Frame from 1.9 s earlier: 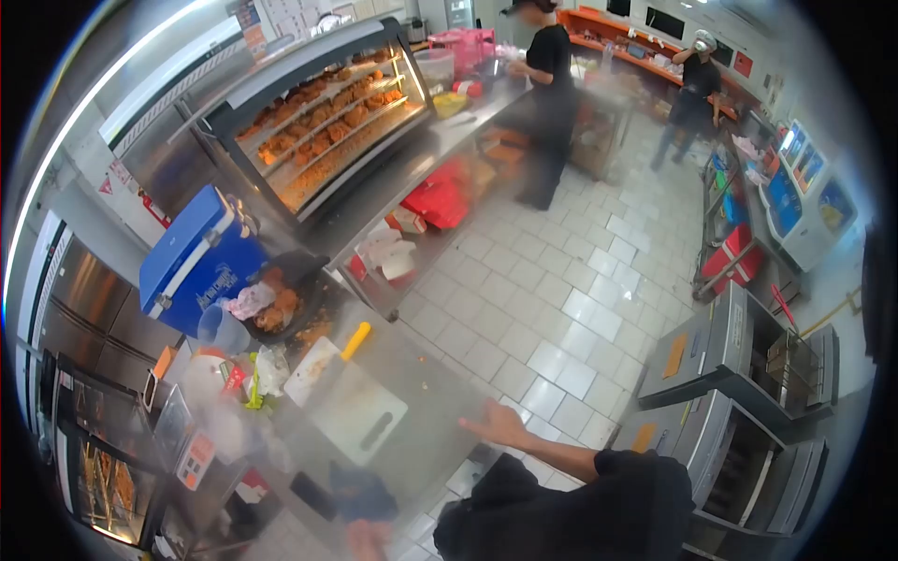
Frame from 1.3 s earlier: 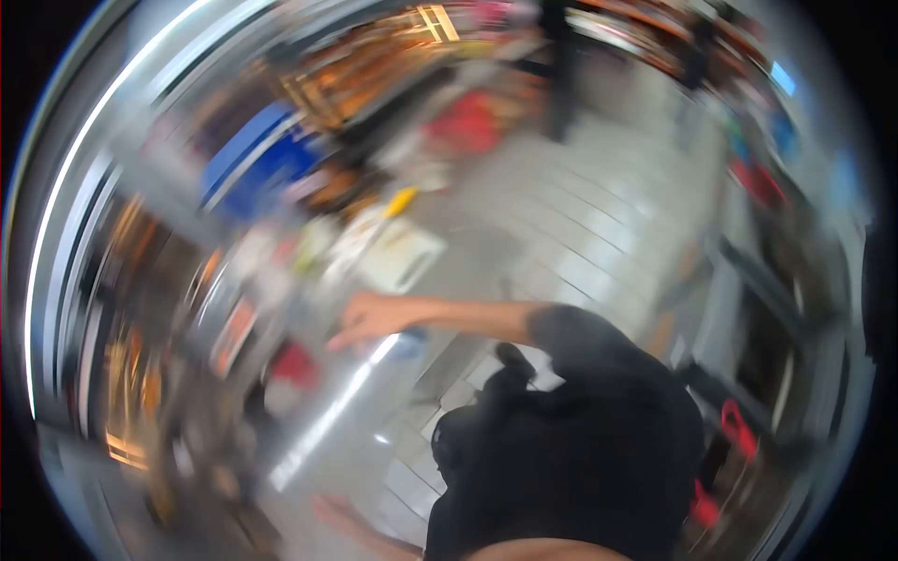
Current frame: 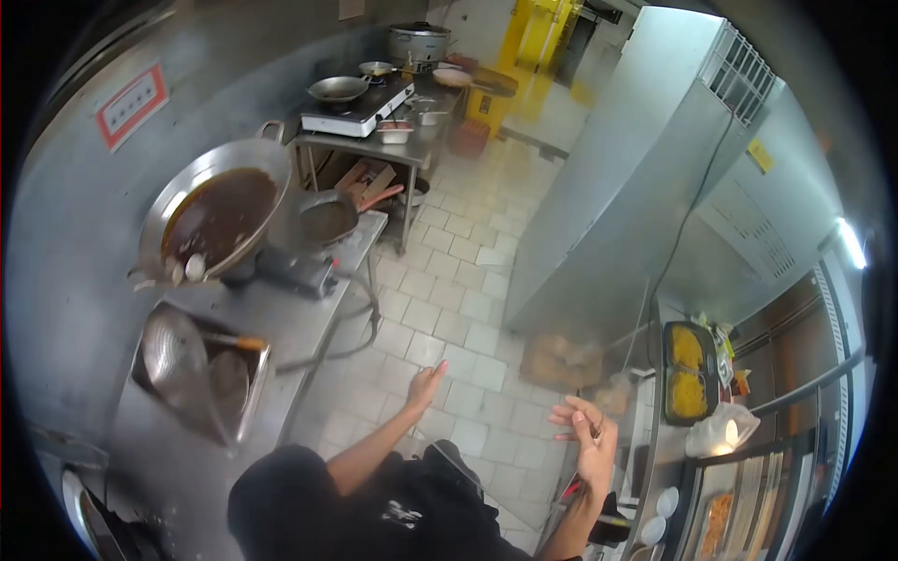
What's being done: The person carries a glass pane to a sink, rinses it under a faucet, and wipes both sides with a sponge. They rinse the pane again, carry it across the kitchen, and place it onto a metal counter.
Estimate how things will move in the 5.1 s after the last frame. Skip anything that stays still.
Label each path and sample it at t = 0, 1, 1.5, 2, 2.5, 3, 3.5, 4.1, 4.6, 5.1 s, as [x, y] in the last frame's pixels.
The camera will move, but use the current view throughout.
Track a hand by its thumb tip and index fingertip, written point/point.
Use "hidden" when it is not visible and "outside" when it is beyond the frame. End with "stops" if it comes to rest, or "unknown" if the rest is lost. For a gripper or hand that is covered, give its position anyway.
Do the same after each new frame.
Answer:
clear glass pane: [498, 400] [531, 122] [552, 101] [568, 91] [586, 84] [574, 69] [551, 57] [512, 45] [491, 42] [486, 39]
left hand: [446, 365]/[432, 386] [503, 131]/[497, 140] [531, 107]/[526, 112] [554, 93]/[549, 96] [569, 86]/[567, 90] [558, 71]/[559, 75] [536, 57]/[537, 60] [504, 45]/[505, 49] [487, 44]/[490, 47] [481, 39]/[481, 40]
right hand: [578, 410]/[569, 400] [556, 94]/[557, 97] [573, 84]/[573, 86] [589, 82]/[590, 85] [600, 76]/[600, 78] [586, 62]/[586, 63] [562, 52]/[560, 53] [518, 41]/[517, 42] [498, 38]/[493, 39] [492, 37]/[487, 39]

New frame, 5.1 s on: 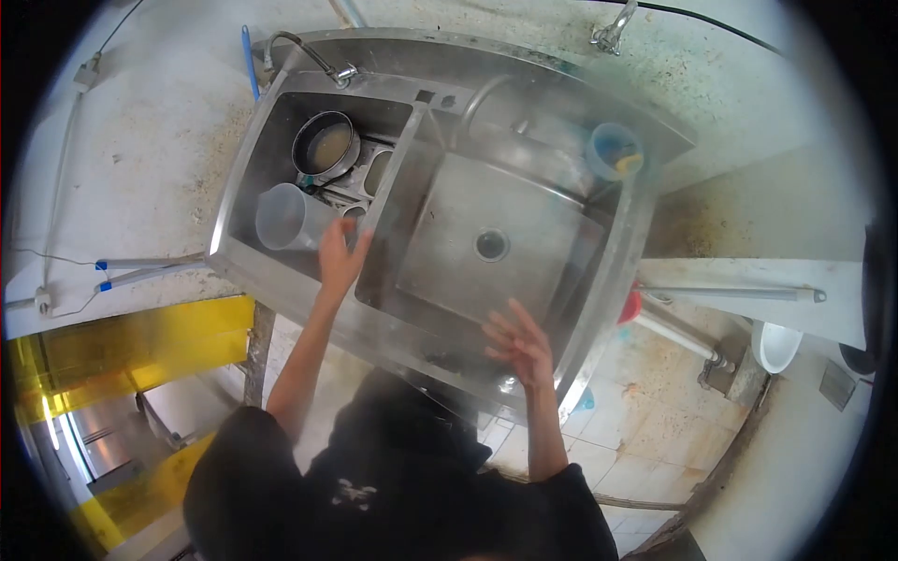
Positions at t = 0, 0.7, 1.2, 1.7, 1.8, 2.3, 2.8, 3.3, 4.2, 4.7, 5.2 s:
clear glass pane: [449, 288] [498, 297] [509, 271] [504, 247] [498, 240] [483, 205] [442, 191] [419, 222] [528, 298] [547, 312] [528, 308]
left hand: [372, 230]/[357, 227] [494, 122]/[492, 133] [452, 188]/[453, 201] [431, 193]/[436, 202] [426, 184]/[432, 193] [404, 142]/[409, 150] [364, 133]/[369, 136] [334, 171]/[337, 178] [492, 215]/[482, 226] [537, 257]/[536, 266] [551, 259]/[547, 238]
right hand: [517, 345]/[511, 304] [558, 395]/[562, 354] [573, 334]/[570, 298] [591, 289]/[581, 268] [589, 281]/[577, 264] [567, 249]/[557, 243] [529, 228]/[524, 230] [504, 247]/[501, 246] [548, 337]/[563, 319] [542, 251]/[548, 237] [555, 313]/[541, 278]

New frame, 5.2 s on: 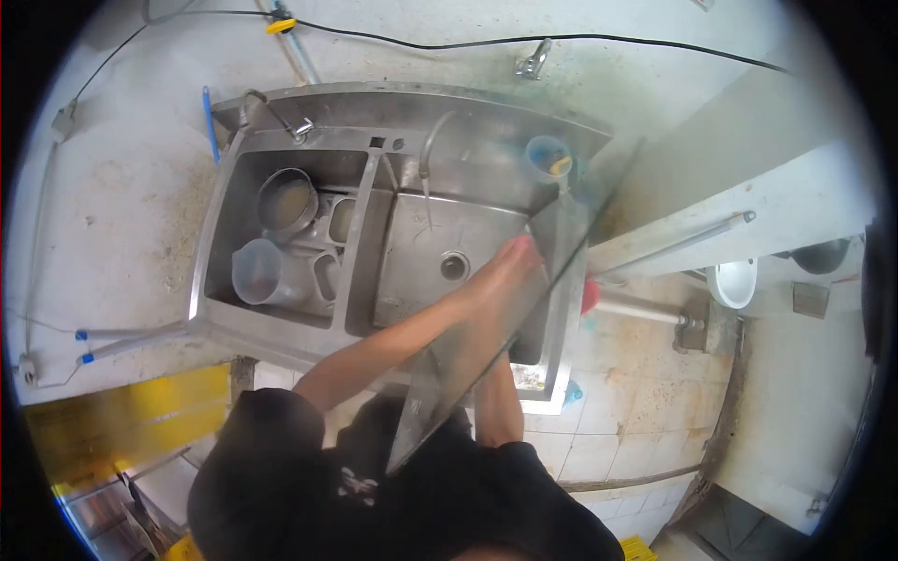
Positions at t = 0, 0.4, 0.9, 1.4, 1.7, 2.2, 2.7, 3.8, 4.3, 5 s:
clear glass pane: [508, 295] [320, 288] [366, 286] [464, 257] [488, 252] [457, 224] [401, 230] [498, 333] [528, 353] [523, 316]
left hand: [519, 243]/[510, 234] [204, 282]/[289, 217] [272, 296]/[285, 280] [386, 246]/[392, 250] [410, 228]/[414, 235] [374, 189]/[376, 197] [323, 190]/[326, 197] [439, 284]/[437, 289] [479, 301]/[473, 303] [485, 310]/[479, 310]
right hand: [530, 294]/[511, 272] [416, 206]/[423, 221] [452, 259]/[450, 251] [552, 246]/[551, 232] [570, 244]/[572, 230] [536, 235]/[540, 226] [491, 234]/[491, 231] [583, 351]/[581, 349] [603, 368]/[594, 381] [590, 214]/[595, 215]

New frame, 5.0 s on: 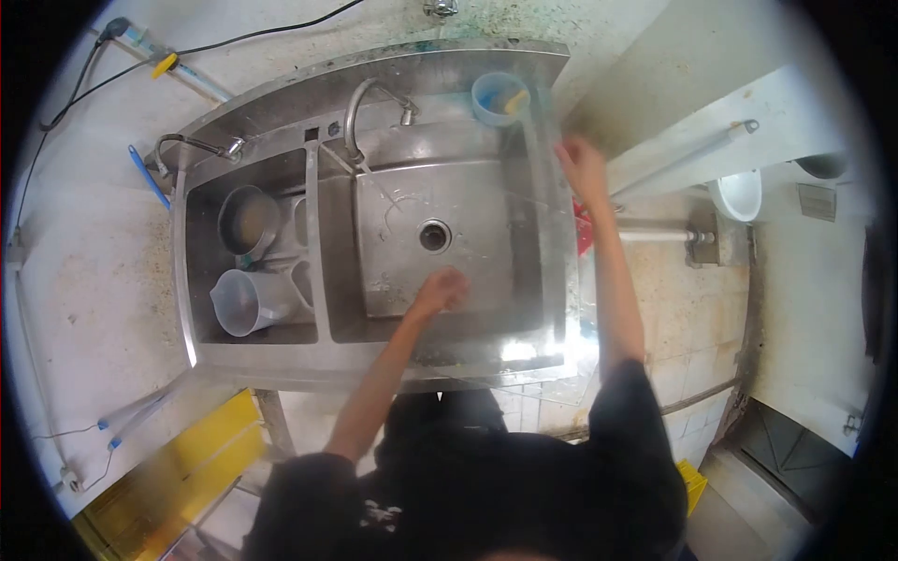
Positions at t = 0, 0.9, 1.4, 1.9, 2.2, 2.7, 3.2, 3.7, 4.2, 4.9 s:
clear glass pane: [512, 280] [496, 278] [499, 277] [502, 293] [506, 300] [520, 306] [521, 309] [521, 315] [519, 315] [517, 325]
yellow-green sponge: [516, 101] [503, 63] [513, 89] [522, 119] [460, 261] [528, 222] [607, 254] [604, 293] [482, 295] [551, 334]
left hand: [469, 283]/[463, 284] [468, 286]/[464, 286] [469, 287]/[465, 286] [459, 299]/[462, 292] [460, 306]/[464, 293] [459, 306]/[462, 296] [457, 308]/[461, 297] [458, 308]/[460, 296] [426, 280]/[460, 292] [423, 260]/[462, 292]
right hand: [563, 151]/[569, 150] [504, 67]/[511, 72] [486, 92]/[490, 94] [515, 129]/[517, 119] [465, 249]/[465, 219] [519, 219]/[532, 209] [590, 247]/[600, 236] [581, 284]/[583, 275] [499, 299]/[499, 284] [538, 341]/[550, 332]

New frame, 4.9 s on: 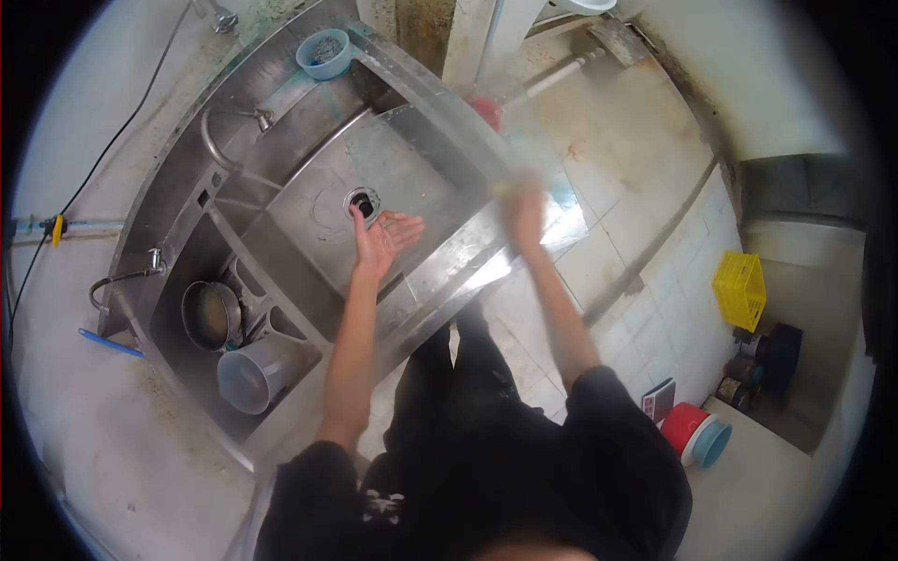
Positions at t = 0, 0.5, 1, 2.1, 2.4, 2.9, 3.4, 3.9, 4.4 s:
clear glass pane: [470, 203] [471, 206] [471, 210] [478, 216] [472, 200] [503, 189] [459, 174] [478, 141] [382, 200]
yellow-green sponge: [507, 189] [403, 264] [405, 281] [583, 213] [564, 177] [617, 147] [483, 140] [475, 136] [468, 133]
left hand: [348, 209]/[403, 213] [388, 204]/[408, 210] [397, 208]/[403, 210] [397, 210]/[395, 212] [394, 202]/[386, 209] [406, 181]/[405, 206] [430, 162]/[453, 158] [436, 135]/[436, 130] [217, 151]/[365, 82]
right hand: [502, 205]/[505, 190] [426, 260]/[421, 246] [424, 278]/[418, 264] [587, 216]/[587, 204] [555, 165]/[550, 171] [599, 137]/[589, 142] [471, 121]/[459, 136] [504, 169]/[477, 181] [455, 119]/[462, 134]

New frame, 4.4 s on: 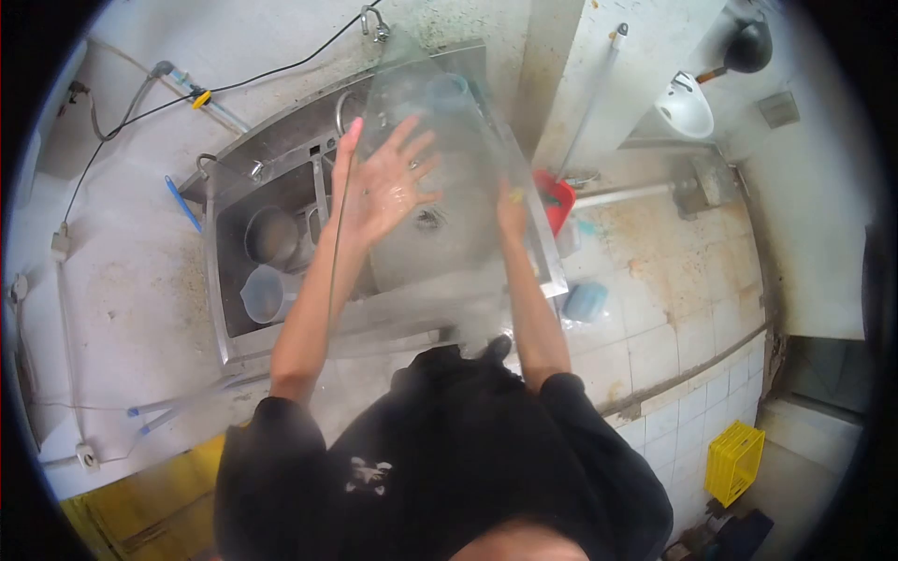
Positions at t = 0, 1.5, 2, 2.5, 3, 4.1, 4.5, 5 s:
clear glass pane: [421, 203] [520, 242] [517, 237] [518, 237] [525, 239] [524, 249] [523, 254] [523, 264]
yellow-green sponge: [515, 195] [484, 188] [451, 174] [591, 191] [460, 185] [519, 217] [569, 253] [479, 253]
left hand: [339, 125]/[424, 125] [471, 230]/[470, 233] [468, 236]/[471, 234] [470, 228]/[471, 231] [468, 231]/[469, 234] [458, 217]/[469, 231] [466, 209]/[472, 226] [470, 215]/[473, 227]
right hand: [505, 178]/[514, 195] [496, 195]/[504, 175] [454, 174]/[450, 160] [585, 190]/[587, 190] [478, 194]/[480, 187] [516, 229]/[518, 224] [559, 253]/[562, 248] [489, 266]/[493, 258]

